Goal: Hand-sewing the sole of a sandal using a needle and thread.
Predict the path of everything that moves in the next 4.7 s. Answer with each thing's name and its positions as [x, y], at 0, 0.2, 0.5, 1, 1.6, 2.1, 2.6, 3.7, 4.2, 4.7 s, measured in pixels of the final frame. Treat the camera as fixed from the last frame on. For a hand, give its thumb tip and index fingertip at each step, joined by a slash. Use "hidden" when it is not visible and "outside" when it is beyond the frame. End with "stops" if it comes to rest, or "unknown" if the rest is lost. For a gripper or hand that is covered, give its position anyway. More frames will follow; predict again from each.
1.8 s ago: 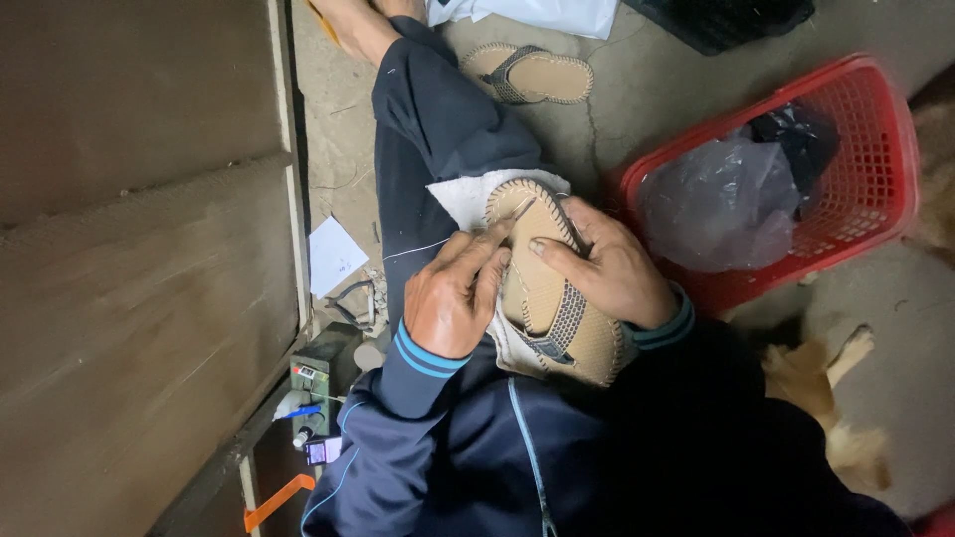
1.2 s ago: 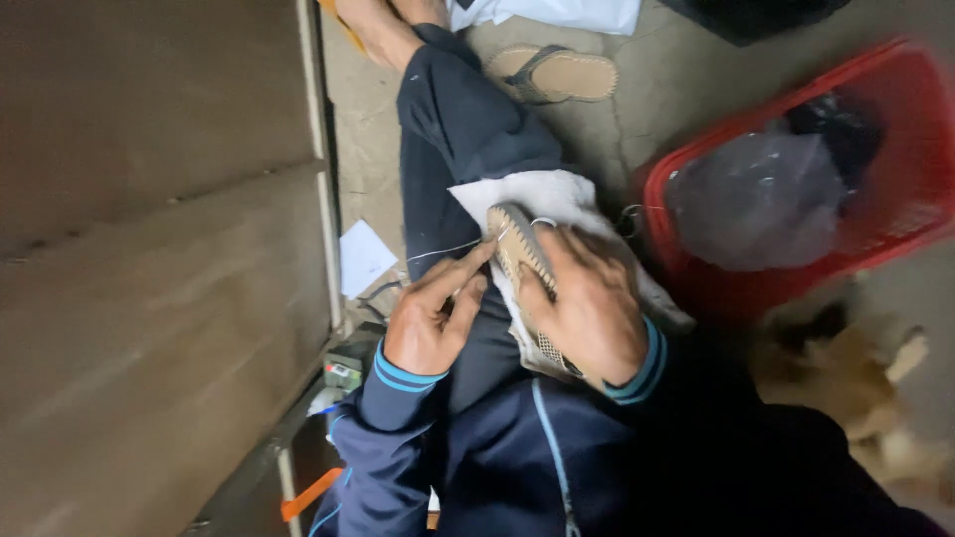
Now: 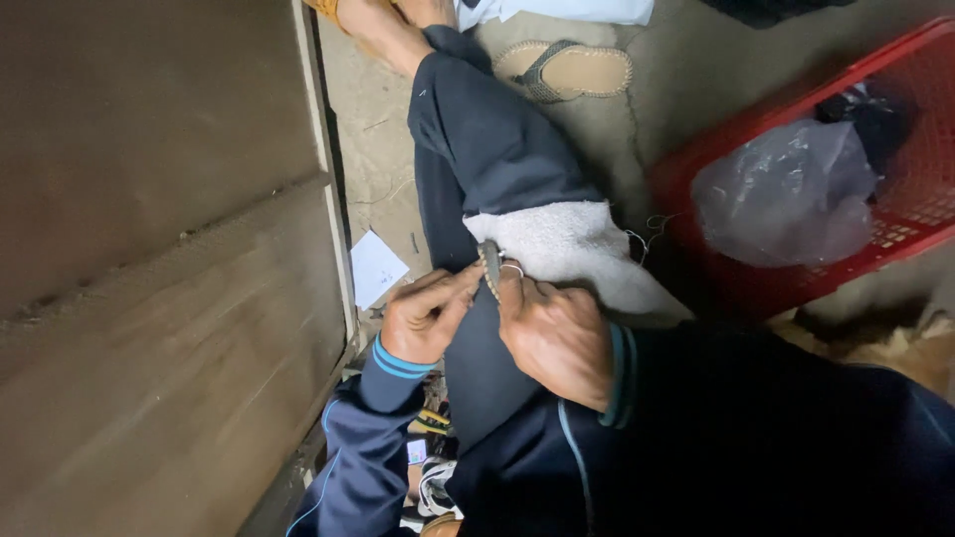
tan sandal with woven strap: [495, 277] [504, 335] [533, 360] [535, 363] [541, 362] [533, 353] [536, 358] [527, 358] [535, 362] [537, 352]
sewing needle with handle: [477, 268] hidden hidden hidden [464, 293] hidden hidden hidden hidden [482, 302]
white thread: [512, 267] [488, 285] [483, 289] [491, 292] [484, 273] hidden hidden [447, 287] [504, 275] [452, 288]
left hand: [470, 286]/[486, 267] [456, 304]/[459, 284] [447, 307]/[453, 293] [449, 304]/[455, 290] [463, 290]/[472, 282] [462, 270]/[461, 278] [464, 282]/[441, 302] [423, 306]/[451, 328] [473, 287]/[477, 278] [484, 314]/[482, 352]
right hand: [509, 303]/[510, 271] [490, 336]/[506, 281] [612, 220]/[639, 209] [515, 302]/[509, 299] [497, 276]/[480, 264] [512, 270]/[469, 248] [506, 273]/[460, 261] [562, 347]/[583, 345] [499, 333]/[504, 273] [499, 319]/[532, 298]

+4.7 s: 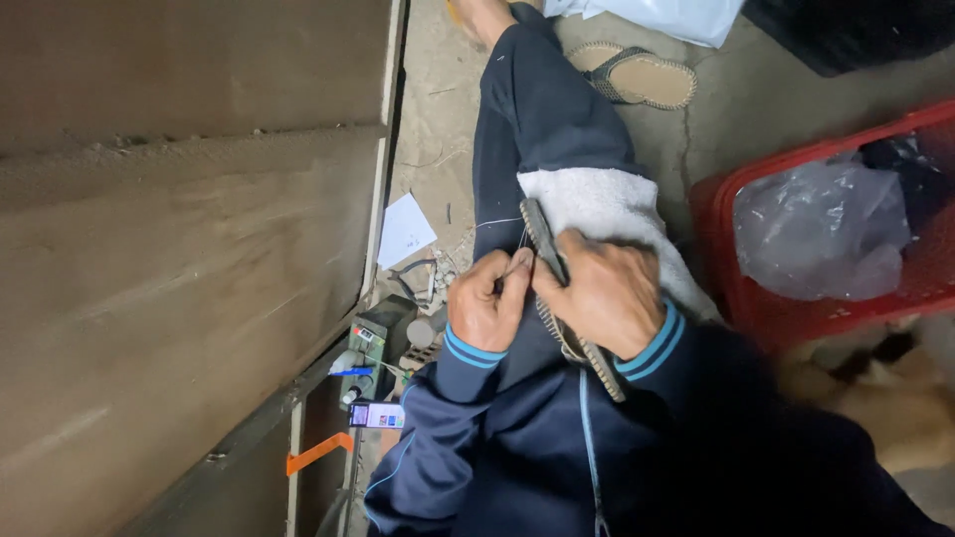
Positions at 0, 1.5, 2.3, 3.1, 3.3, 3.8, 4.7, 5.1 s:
tan sandal with woven strap: [563, 306] [564, 302] [553, 305] [560, 289] [582, 288] [609, 277] [636, 290] [642, 288]
sewing needle with handle: [522, 246] [333, 309] [507, 227] [526, 249] [543, 238] [553, 236] [591, 237] [516, 256]
white thread: [500, 222] [439, 259] [507, 226] [478, 238] [483, 234] [574, 215] [607, 227] [561, 234]
left hand: [522, 257]/[512, 293] [309, 314]/[316, 343] [506, 236]/[503, 211] [520, 235]/[529, 229] [545, 227]/[556, 224] [555, 253]/[558, 216] [566, 267]/[582, 241] [515, 269]/[523, 248]
right hand: [535, 264]/[568, 256] [566, 260]/[593, 273] [540, 271]/[550, 222] [534, 287]/[562, 244] [561, 269]/[578, 222] [632, 250]/[625, 211] [625, 248]/[635, 237] [631, 243]/[632, 237]

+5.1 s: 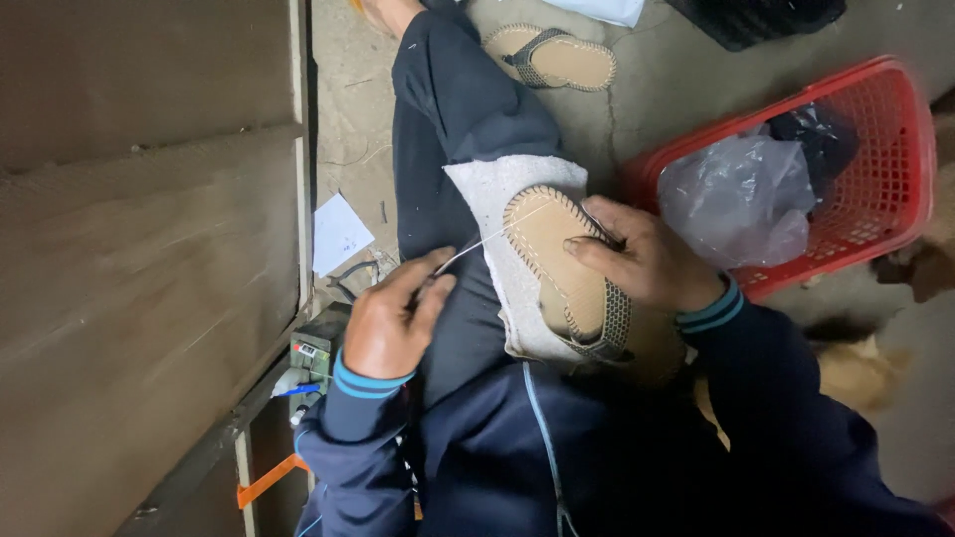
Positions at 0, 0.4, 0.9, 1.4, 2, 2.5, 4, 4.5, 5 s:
tan sandal with woven strap: [577, 283] [578, 285] [575, 283] [574, 284] [563, 299] [544, 291] [509, 320] [503, 323] [499, 326]
sewing needle with handle: [448, 264] [473, 299] [530, 223] [534, 222] [518, 241] hidden hidden hidden [402, 275]
white thread: [492, 236] [516, 244] [527, 240] [530, 240] [544, 236] [554, 233] [478, 228] [443, 288] [429, 256]
left hand: [448, 278]/[454, 254] [453, 325]/[464, 295] [508, 258]/[521, 234] [513, 257]/[524, 232] [486, 276]/[511, 250] [509, 255]/[527, 244] [449, 239]/[457, 241] [454, 248]/[449, 247] [430, 267]/[393, 300]
right hand: [563, 240]/[563, 232] [565, 241]/[566, 231] [563, 245]/[567, 230] [570, 247]/[578, 236] [544, 272]/[556, 253] [538, 276]/[553, 244] [486, 241]/[484, 222] [494, 254]/[456, 218] [471, 252]/[448, 205]

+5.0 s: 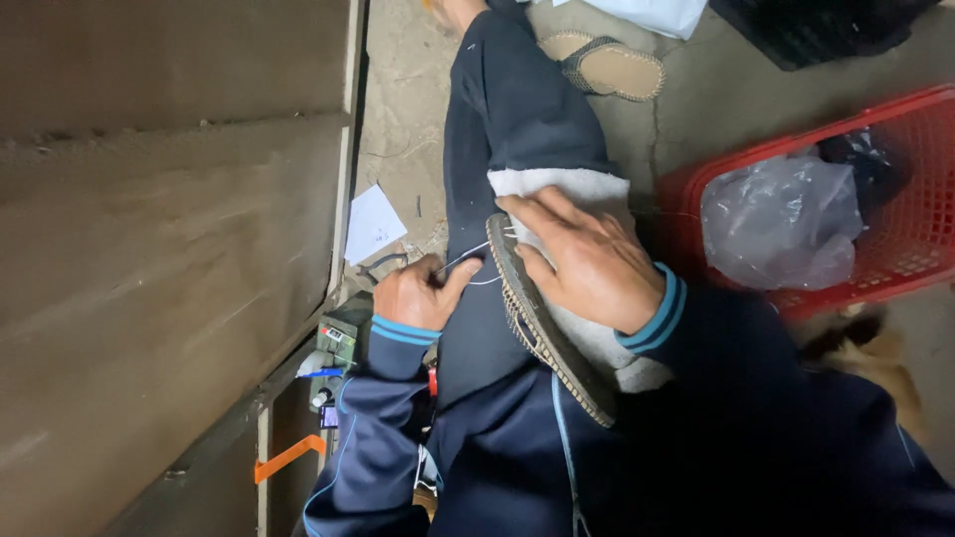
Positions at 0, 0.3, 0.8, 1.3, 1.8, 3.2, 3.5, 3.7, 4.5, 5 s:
tan sandal with woven strap: [545, 322] [542, 323] [543, 317] [565, 314] [597, 307] [540, 315] [540, 315] [540, 315] [575, 303] [593, 291]
sewing needle with handle: [445, 268] [451, 273] [484, 274] [525, 275] [529, 234] [325, 341] [400, 294] [492, 236] [545, 259] [539, 228]
white thread: [472, 252] [471, 251] [481, 240] [510, 250] [529, 225] [462, 247] [440, 258] [484, 238] [462, 247] [487, 236]
left hand: [473, 263]/[433, 293] [463, 276]/[433, 302] [480, 264]/[475, 261] [521, 267]/[510, 294] [538, 237]/[521, 239] [324, 341]/[318, 355] [422, 283]/[423, 271] [492, 249]/[495, 232] [530, 254]/[533, 251] [527, 264]/[536, 235]
right hand: [520, 248]/[500, 202] [553, 280]/[542, 284] [535, 302]/[526, 261] [534, 284]/[545, 245] [591, 272]/[573, 242] [690, 192]/[688, 205] [687, 232]/[684, 289] [550, 295]/[557, 248] [555, 297]/[577, 251] [587, 267]/[583, 249]

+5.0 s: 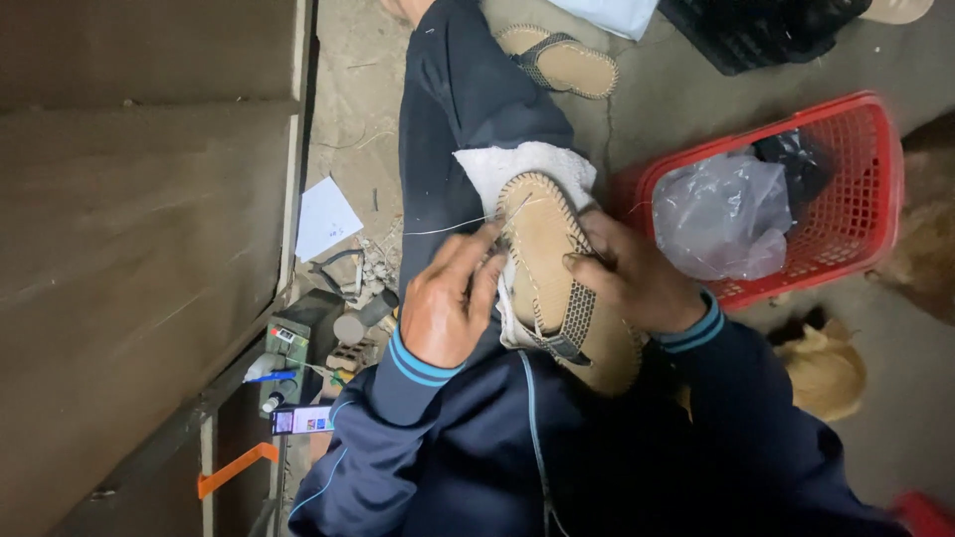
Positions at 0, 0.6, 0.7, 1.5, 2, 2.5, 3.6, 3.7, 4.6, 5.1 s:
tan sandal with woven strap: [561, 283] [579, 288] [580, 288] [564, 293] [567, 295] [543, 295] [504, 324] [506, 325] [511, 312] [505, 306]
sewing needle with handle: [509, 221] [538, 233] [538, 233] [513, 239] [519, 240] [497, 247] hidden hidden hidden hidden
white thread: [448, 228] [448, 228] [448, 228] [448, 228] [448, 228] [448, 228] [496, 253] [483, 240] [494, 229] [483, 225]
left hand: [497, 256]/[506, 227] [516, 270]/[529, 245] [516, 268]/[529, 242] [486, 276]/[503, 248] [496, 272]/[509, 245] [464, 282]/[491, 255] [449, 262]/[464, 244] [437, 261]/[452, 244] [456, 246]/[463, 238] [454, 237]/[457, 237]
right hand: [556, 260]/[552, 242] [576, 260]/[571, 259] [575, 261]/[574, 266] [558, 277]/[557, 244] [568, 275]/[562, 256] [530, 296]/[528, 251] [480, 293]/[497, 254] [537, 236]/[543, 233] [505, 239]/[492, 232] [497, 246]/[477, 208]

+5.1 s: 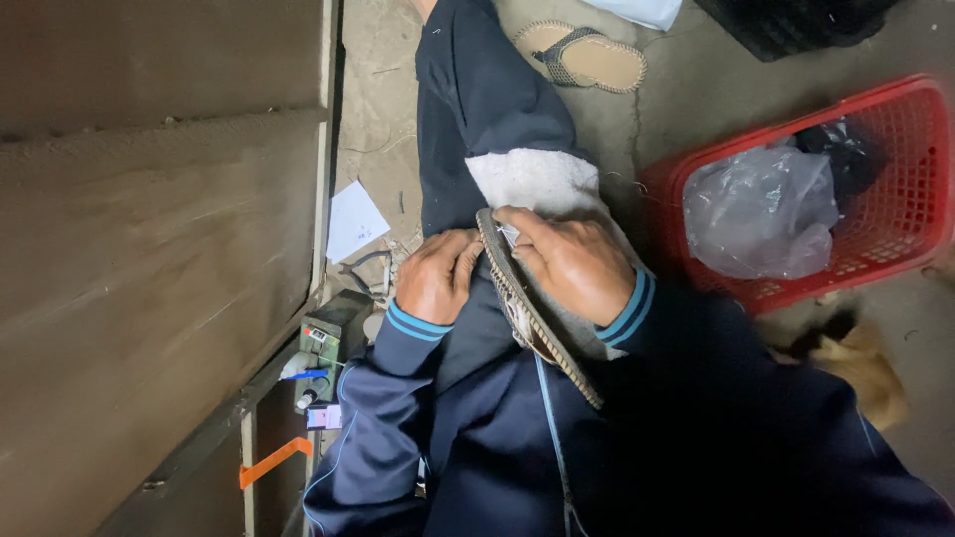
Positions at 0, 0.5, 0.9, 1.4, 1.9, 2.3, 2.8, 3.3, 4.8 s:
tan sandal with woven strap: [531, 310] [528, 312] [526, 322] [528, 312] [522, 315] [532, 317] [551, 307] [559, 304] [538, 309]
sewing needle with handle: hidden hidden [444, 262] [464, 253] [452, 252] [481, 260] [468, 268] [477, 252] [488, 270]
white thread: [507, 231] [477, 240] [456, 246] [456, 239] [462, 239] [469, 237] [469, 241] [485, 227] [435, 262]
left hand: [479, 241]/[482, 241] [486, 250]/[482, 239] [468, 263]/[426, 284] [466, 264]/[444, 287] [462, 255]/[448, 231] [482, 280]/[479, 290] [469, 259]/[458, 280] [492, 249]/[490, 244] [484, 262]/[488, 250]
right hand: [523, 251]/[502, 212] [520, 256]/[493, 222] [519, 248]/[500, 222] [553, 284]/[549, 292] [533, 353]/[527, 270] [535, 344]/[532, 290] [570, 326]/[568, 294] [585, 325]/[607, 336] [555, 392]/[562, 323]

